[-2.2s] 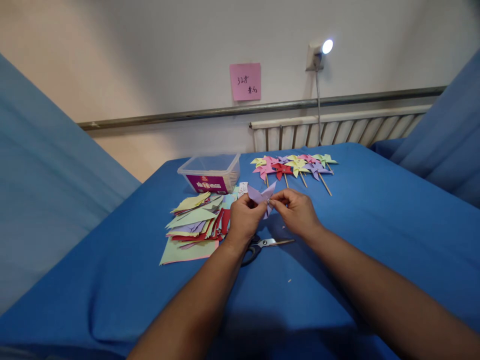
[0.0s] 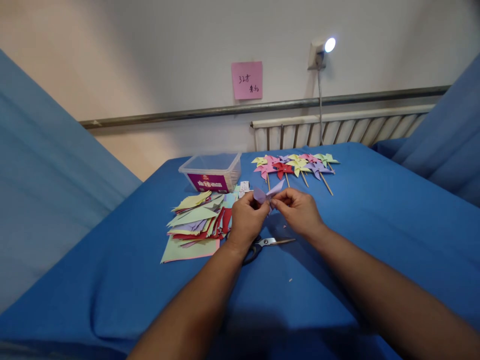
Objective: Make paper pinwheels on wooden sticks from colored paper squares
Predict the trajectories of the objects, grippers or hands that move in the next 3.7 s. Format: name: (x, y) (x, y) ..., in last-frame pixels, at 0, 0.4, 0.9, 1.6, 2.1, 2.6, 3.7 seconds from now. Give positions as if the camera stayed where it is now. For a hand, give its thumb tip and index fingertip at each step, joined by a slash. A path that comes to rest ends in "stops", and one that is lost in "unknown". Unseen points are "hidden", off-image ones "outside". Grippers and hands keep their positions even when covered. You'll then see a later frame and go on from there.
left hand: (270, 202)/(267, 206) (270, 202)/(268, 203) (273, 203)/(269, 202) (271, 205)/(269, 204) (273, 202)/(268, 201) (274, 203)/(267, 203) (272, 200)/(269, 193)
right hand: (272, 201)/(273, 203) (270, 199)/(275, 195) (270, 202)/(269, 197) (269, 202)/(272, 198) (272, 199)/(274, 199) (269, 201)/(276, 201) (268, 201)/(263, 192)

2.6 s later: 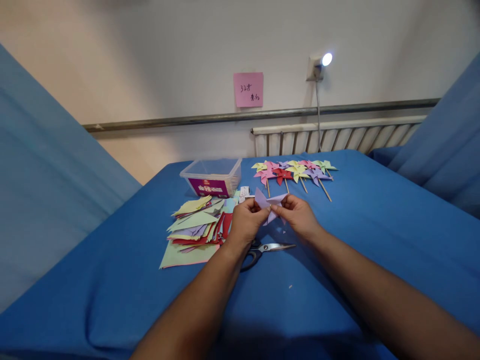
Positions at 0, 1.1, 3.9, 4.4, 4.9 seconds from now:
lavender paper pinwheel: (268, 203) (262, 193) (255, 217) (276, 217) (269, 203)
wooden stick: hidden hidden hidden (227, 154) (279, 232)
left hand: (275, 208)/(268, 208) (273, 206)/(270, 198) (271, 209)/(272, 215) (274, 217)/(273, 214) (270, 206)/(267, 204)
right hand: (270, 207)/(277, 206) (269, 206)/(264, 197) unknown

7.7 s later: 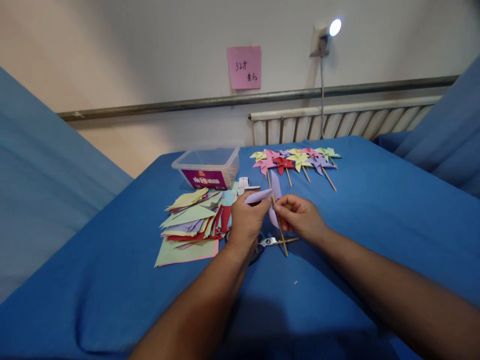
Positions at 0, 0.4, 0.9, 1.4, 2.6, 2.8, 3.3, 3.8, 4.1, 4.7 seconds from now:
right hand: (272, 205)/(277, 211) (272, 207)/(277, 211) (272, 208)/(278, 212) (272, 208)/(278, 211) (270, 210)/(280, 214) (270, 211)/(281, 216) (272, 209)/(282, 215) (275, 203)/(276, 212) (276, 205)/(278, 204) (277, 206)/(273, 197)

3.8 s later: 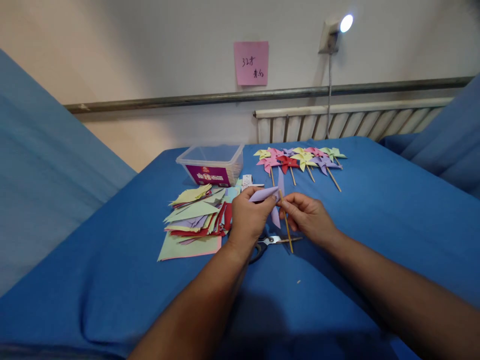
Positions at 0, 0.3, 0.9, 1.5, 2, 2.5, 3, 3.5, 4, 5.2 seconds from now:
wooden stick: (287, 224) (293, 223) (291, 219) (290, 220) (290, 221) (289, 220) (289, 216) (286, 214) (286, 212) (291, 221)
right hand: (280, 201)/(281, 210) (281, 203)/(283, 202) (283, 203)/(278, 195) (282, 203)/(277, 195) (281, 203)/(276, 195) (280, 205)/(276, 195) (280, 207)/(277, 197) (280, 209)/(277, 198) (281, 208)/(277, 197) (282, 203)/(282, 205)

